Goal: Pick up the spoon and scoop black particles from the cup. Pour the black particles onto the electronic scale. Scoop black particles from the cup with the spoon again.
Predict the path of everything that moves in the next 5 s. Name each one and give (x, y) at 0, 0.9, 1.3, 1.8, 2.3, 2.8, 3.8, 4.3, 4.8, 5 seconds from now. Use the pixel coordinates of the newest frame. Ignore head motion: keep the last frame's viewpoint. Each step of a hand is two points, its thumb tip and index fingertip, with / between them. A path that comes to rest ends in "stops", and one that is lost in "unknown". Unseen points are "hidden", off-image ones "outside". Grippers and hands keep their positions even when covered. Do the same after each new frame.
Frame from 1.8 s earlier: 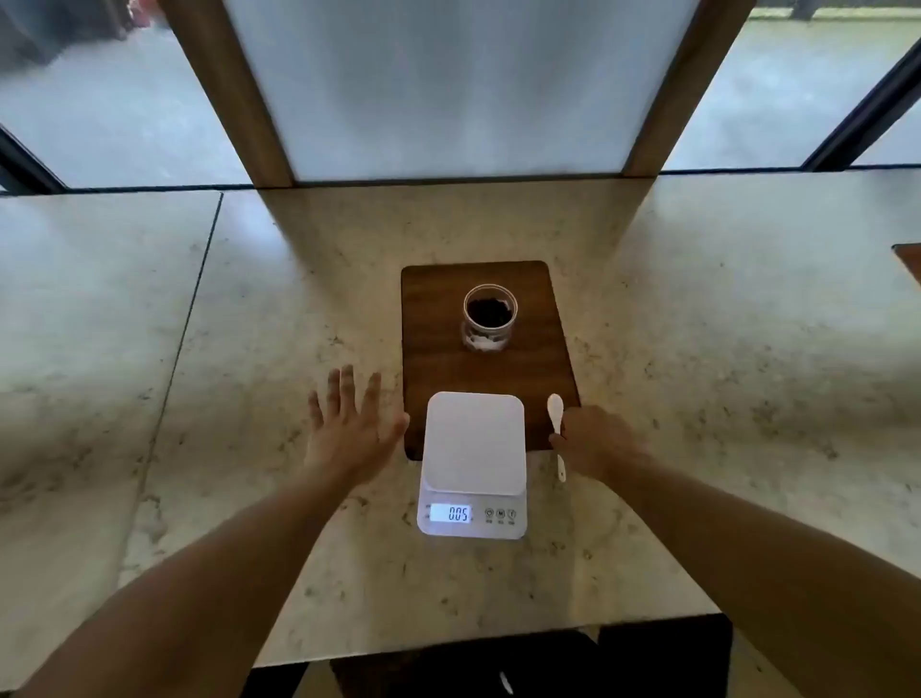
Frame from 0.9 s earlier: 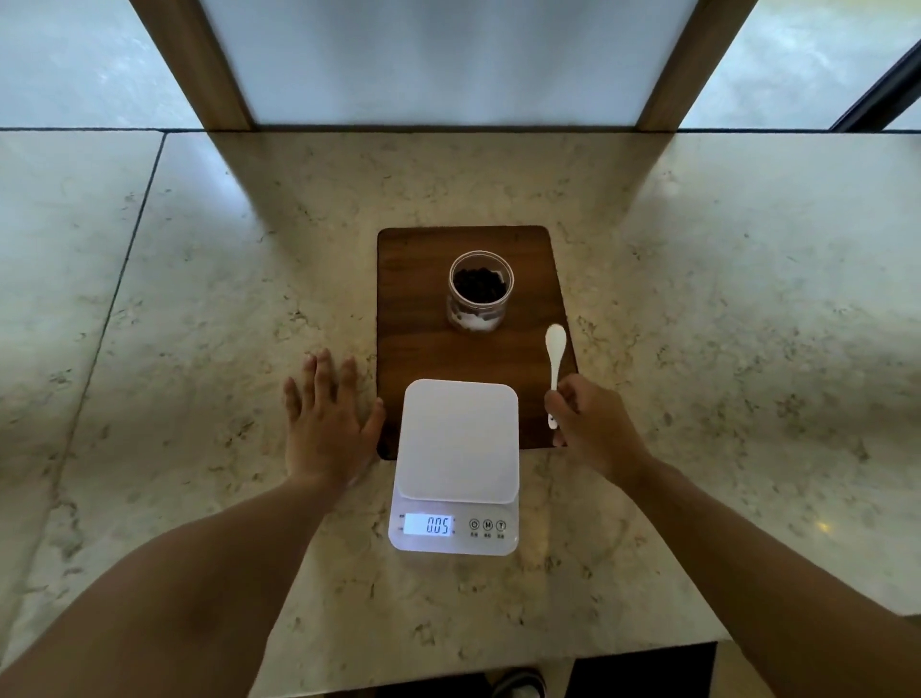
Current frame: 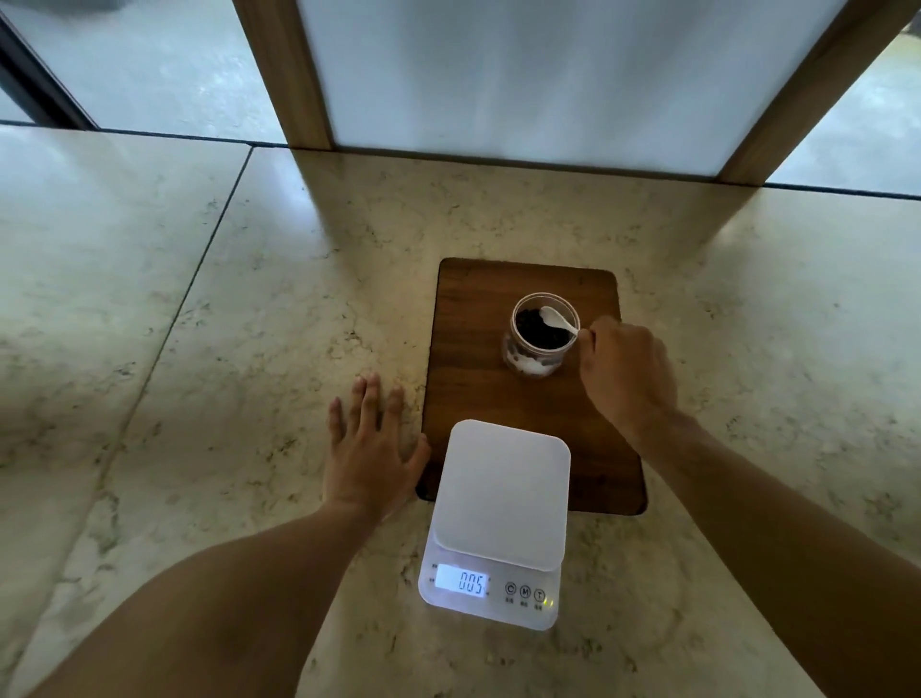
small white plastic spoon: (566, 324) (558, 334) (560, 335) (563, 329) (570, 344) (551, 448) (563, 373) (564, 322) (557, 331) (557, 335)
right hand: (586, 331)/(596, 343) (587, 325)/(579, 353) (588, 325)/(579, 354) (600, 328)/(588, 353) (614, 342)/(597, 367) (593, 445)/(585, 475) (604, 390)/(598, 407) (585, 325)/(594, 342) (577, 319)/(586, 340) (577, 321)/(583, 348)

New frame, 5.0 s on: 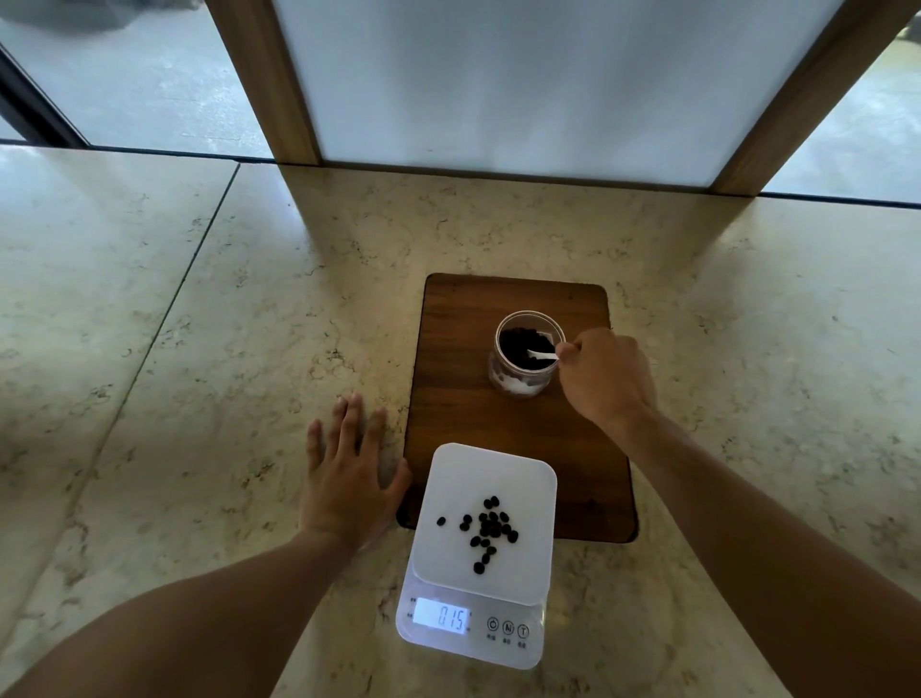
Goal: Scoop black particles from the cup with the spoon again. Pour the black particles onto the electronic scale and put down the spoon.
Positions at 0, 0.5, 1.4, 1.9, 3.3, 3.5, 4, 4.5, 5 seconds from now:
small white plastic spoon: (544, 355) (547, 358) (548, 349) (557, 357) (524, 508) (520, 505) (519, 497) (589, 501) (586, 529)
right hand: (564, 341)/(570, 369) (571, 347)/(569, 376) (583, 345)/(571, 372) (596, 352)/(583, 381) (563, 508)/(555, 526) (565, 510)/(556, 528) (567, 515)/(557, 527) (597, 540)/(589, 551) (596, 564)/(594, 566)

